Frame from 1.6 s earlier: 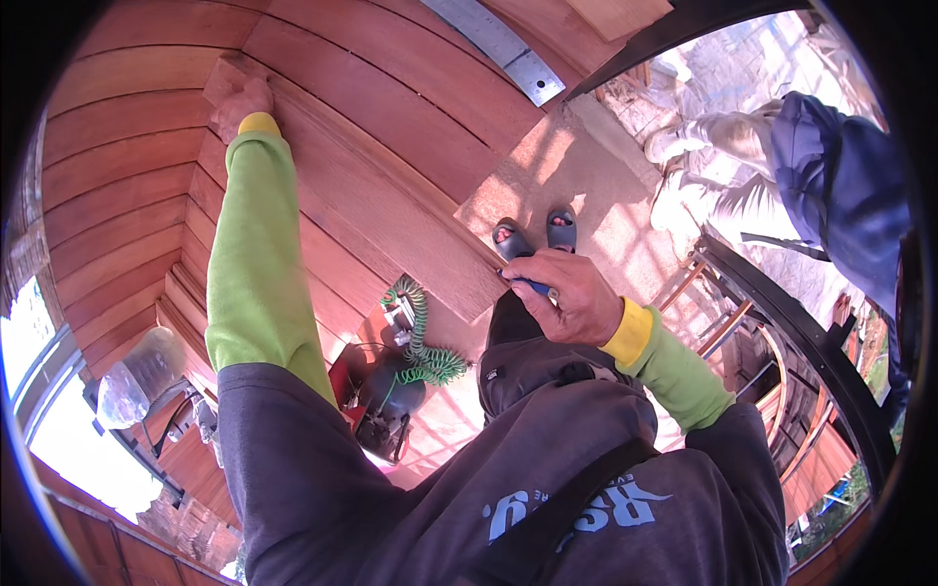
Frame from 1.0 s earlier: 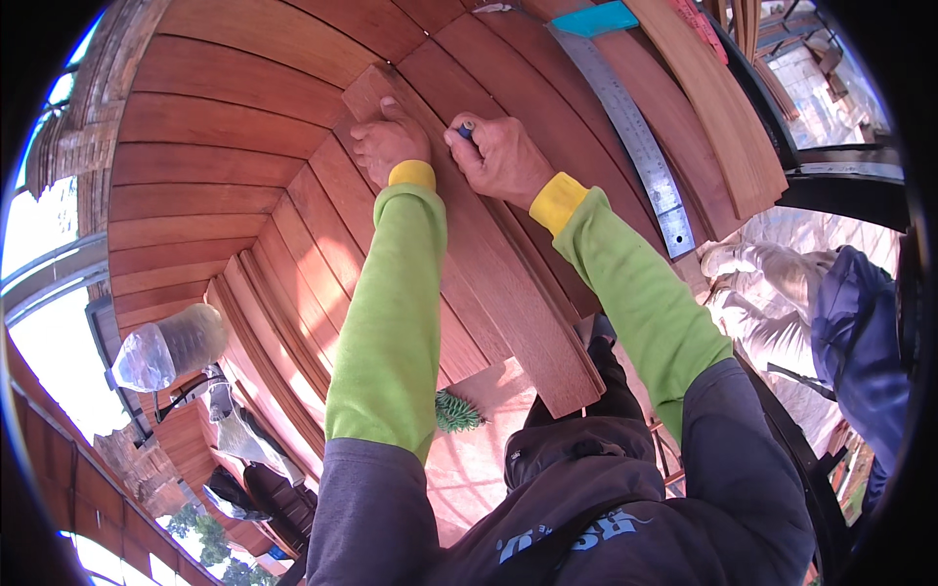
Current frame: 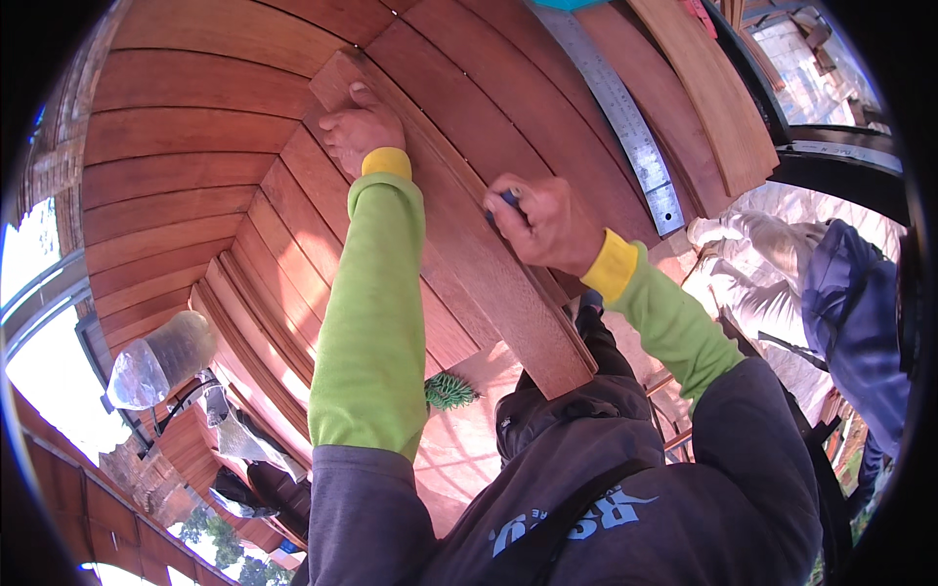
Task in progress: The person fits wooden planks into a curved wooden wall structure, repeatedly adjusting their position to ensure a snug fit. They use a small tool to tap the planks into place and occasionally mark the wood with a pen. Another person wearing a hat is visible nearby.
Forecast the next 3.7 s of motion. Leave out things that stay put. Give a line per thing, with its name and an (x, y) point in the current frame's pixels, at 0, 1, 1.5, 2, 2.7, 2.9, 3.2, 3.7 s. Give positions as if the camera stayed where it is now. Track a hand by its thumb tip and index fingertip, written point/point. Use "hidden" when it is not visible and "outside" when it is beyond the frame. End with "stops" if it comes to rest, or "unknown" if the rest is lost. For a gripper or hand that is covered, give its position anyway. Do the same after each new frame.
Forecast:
reddish-brown wooden plank: (462, 234) (445, 242) (450, 238) (459, 238) (461, 228) (455, 211) (455, 196) (389, 291)
blue pen-like tool: (504, 202) (627, 366) (543, 263) (373, 52) (683, 398) (656, 399) (637, 404) (620, 373)
left hand: (360, 84)/(331, 127) (345, 78)/(311, 125) (355, 80)/(328, 122) (357, 85)/(334, 127) (363, 73)/(327, 120) (380, 65)/(323, 108) (365, 92)/(318, 121) (295, 228)/(277, 250)
right hand: (494, 203)/(500, 207) (622, 372)/(620, 358) (528, 269)/(532, 262) (361, 58)/(377, 65) (685, 389)/(673, 396) (658, 393)/(647, 389) (632, 401)/(625, 392) (608, 371)/(608, 357)

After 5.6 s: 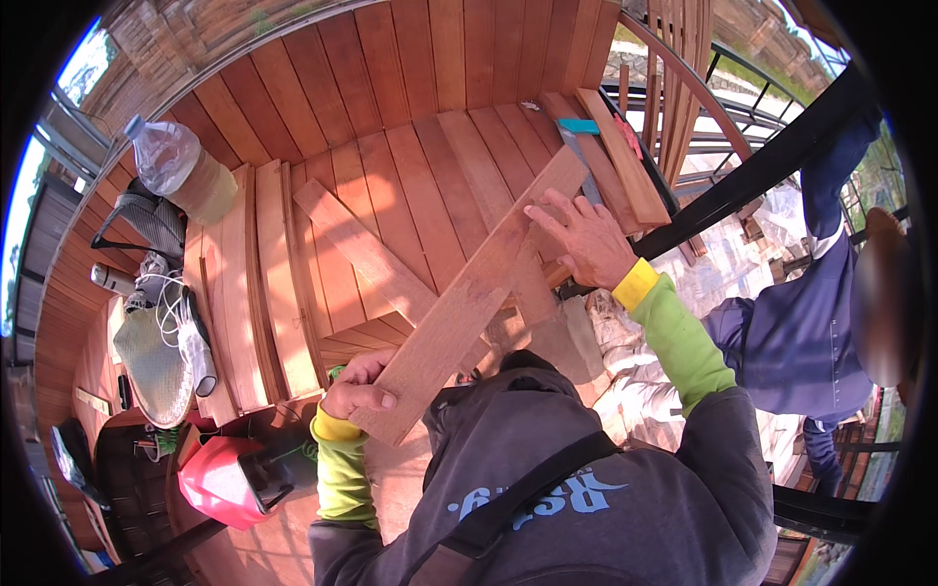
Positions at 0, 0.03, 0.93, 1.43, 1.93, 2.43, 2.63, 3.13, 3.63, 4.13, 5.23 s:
reddish-brown wooden plank: (381, 272) (381, 272) (381, 272) (381, 272) (381, 272) (381, 272) (381, 272) (381, 272) (385, 276) (408, 271) (577, 272)
tapered light wooden plank: (472, 300) (479, 309) (523, 258) (504, 224) (500, 206) (494, 208) (491, 203) (499, 207) (518, 215) stops
blue pen-like tool: hidden hidden (596, 358) (581, 328) (568, 298) (544, 304) (538, 303) (544, 325) (491, 335) (533, 367) (613, 396)
left hand: (385, 403)/(417, 365) (381, 412)/(416, 374) (504, 248)/(506, 241) (489, 209)/(492, 205) (501, 227)/(503, 223) (492, 233)/(487, 235) (474, 234)/(467, 232) (427, 340)/(432, 355) (428, 320)/(442, 321) (380, 241)/(391, 243) (603, 208)/(548, 148)
right hand: (572, 251)/(540, 207) (578, 254)/(544, 209) (575, 355)/(596, 346) (568, 315)/(569, 332) (554, 286)/(559, 304) (519, 320)/(552, 280) (522, 317)/(548, 281) (527, 322)/(540, 298) (468, 338)/(471, 332) (515, 365)/(521, 353) (601, 389)/(609, 383)

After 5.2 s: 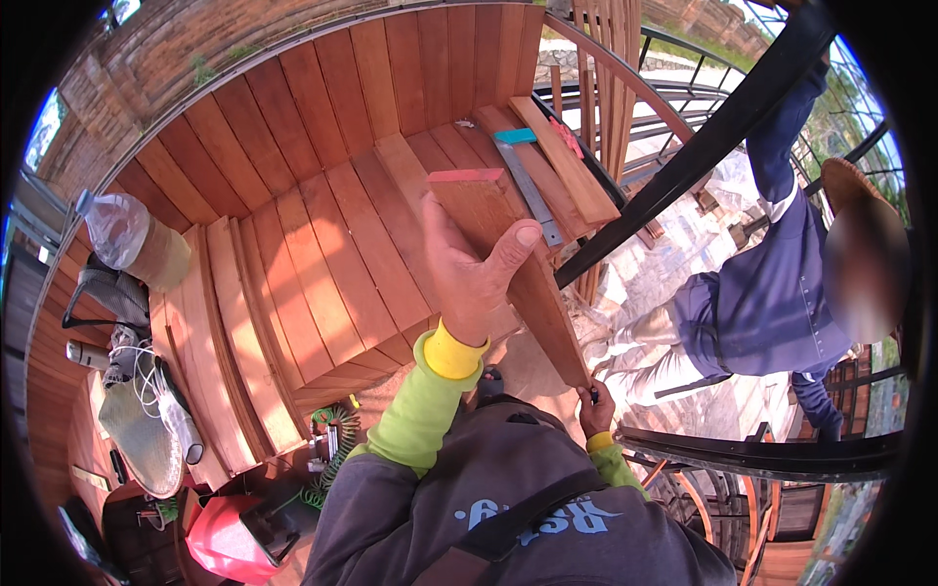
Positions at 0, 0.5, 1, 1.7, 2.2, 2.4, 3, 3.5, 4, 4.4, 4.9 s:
reddish-brown wooden plank: (531, 286) (548, 292) (506, 258) (461, 264) (437, 242) (434, 240) (427, 242) stops
blue pen-like tool: (592, 394) (594, 405) (598, 400) (566, 362) (523, 338) (515, 339) (506, 334) stops
left hand: (537, 230)/(476, 175) (558, 225)/(499, 169) (496, 241)/(496, 228) (434, 250)/(444, 254) (413, 225)/(422, 230) (411, 224)/(419, 229) (404, 221)/(413, 225) stops
right hand: (579, 390)/(586, 382) (578, 400)/(587, 391) (581, 395)/(581, 394) (548, 360)/(544, 367) (506, 332)/(500, 336) (498, 332)/(491, 331) (488, 329)/(491, 338) stops

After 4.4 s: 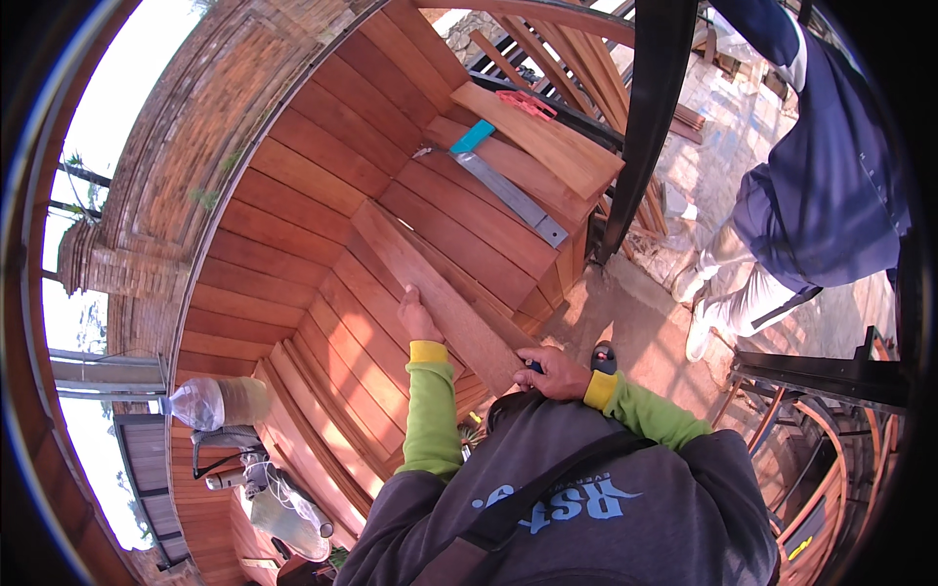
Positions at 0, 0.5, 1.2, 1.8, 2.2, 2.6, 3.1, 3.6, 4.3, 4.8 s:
blue pen-like tool: (535, 366) (534, 366) (548, 360) (578, 352) (565, 352) (556, 351) stops
left hand: (411, 285)/(423, 282) (409, 285)/(422, 280) (437, 311)/(450, 308) (434, 309)/(444, 307) (443, 304)/(451, 303) (447, 300)/(453, 312) (471, 285)/(438, 315) (470, 287)/(440, 315) (467, 287)/(429, 311) (466, 285)/(433, 308)
right hand: (517, 374)/(516, 374) (515, 374)/(516, 374) (522, 364)/(527, 368) (556, 349)/(553, 352) (548, 348)/(546, 351) (542, 354)/(537, 348) stops

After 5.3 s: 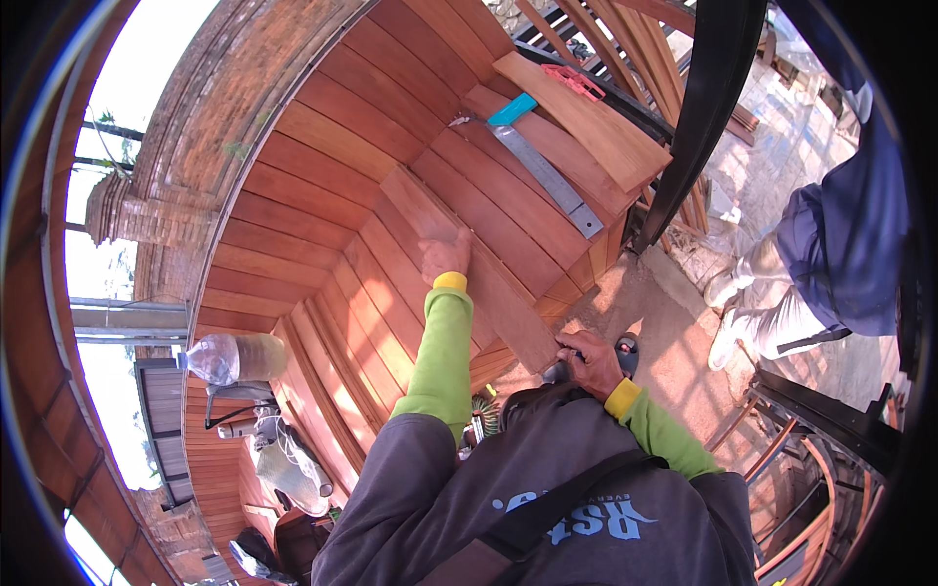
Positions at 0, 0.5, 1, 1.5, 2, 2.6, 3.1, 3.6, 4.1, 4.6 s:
blue pen-like tool: (575, 353) (574, 359) (576, 360) (575, 358) (573, 362) (560, 366) (563, 368) (570, 365) (567, 361) (572, 368)
left hand: (466, 230)/(428, 249) (439, 203)/(408, 225) (435, 195)/(405, 218) (431, 195)/(401, 221) (435, 196)/(400, 221) (432, 196)/(400, 222) (430, 195)/(399, 221) (429, 194)/(397, 220) (428, 194)/(396, 219) (419, 194)/(389, 222)
right hand: (561, 355)/(560, 339) (560, 364)/(562, 340) (558, 365)/(563, 339) (558, 361)/(563, 338) (559, 363)/(561, 340) (541, 381)/(559, 333) (545, 375)/(560, 337) (548, 373)/(556, 337) stops

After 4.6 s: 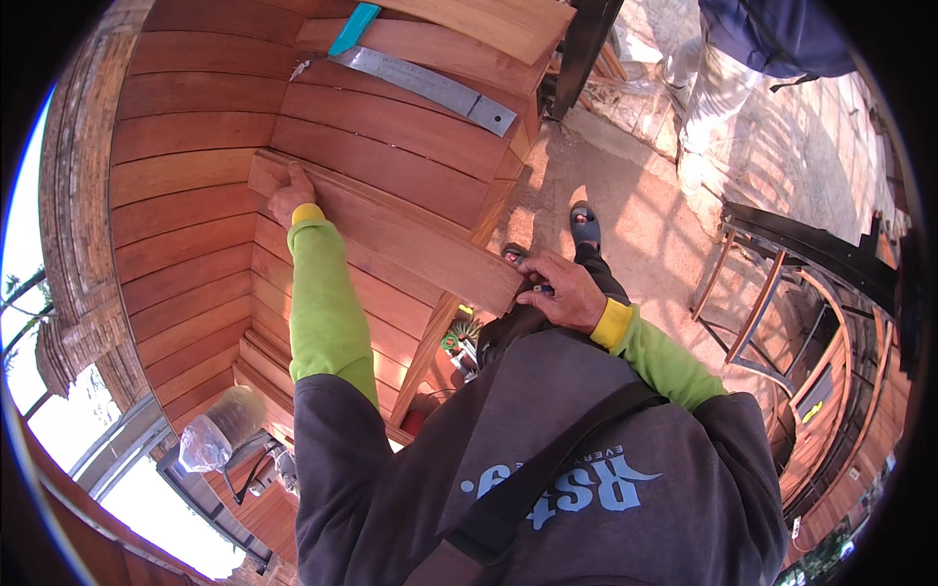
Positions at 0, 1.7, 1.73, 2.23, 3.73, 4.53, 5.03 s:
reddish-brown wooden plank: (388, 239) (384, 231) (384, 232) (387, 230) (377, 222) (380, 212) (383, 211)
blue pen-like tool: (541, 289) (508, 307) (508, 307) (513, 304) (519, 309) (523, 302) (530, 302)
left hand: (295, 163)/(279, 207) (297, 160)/(276, 203) (297, 159)/(276, 203) (302, 157)/(284, 200) (308, 156)/(287, 198) (309, 153)/(292, 193) (310, 151)/(294, 190)
right hand: (523, 301)/(524, 271) (501, 314)/(514, 266) (501, 315)/(514, 265) (504, 317)/(518, 260) (507, 313)/(516, 258) stops

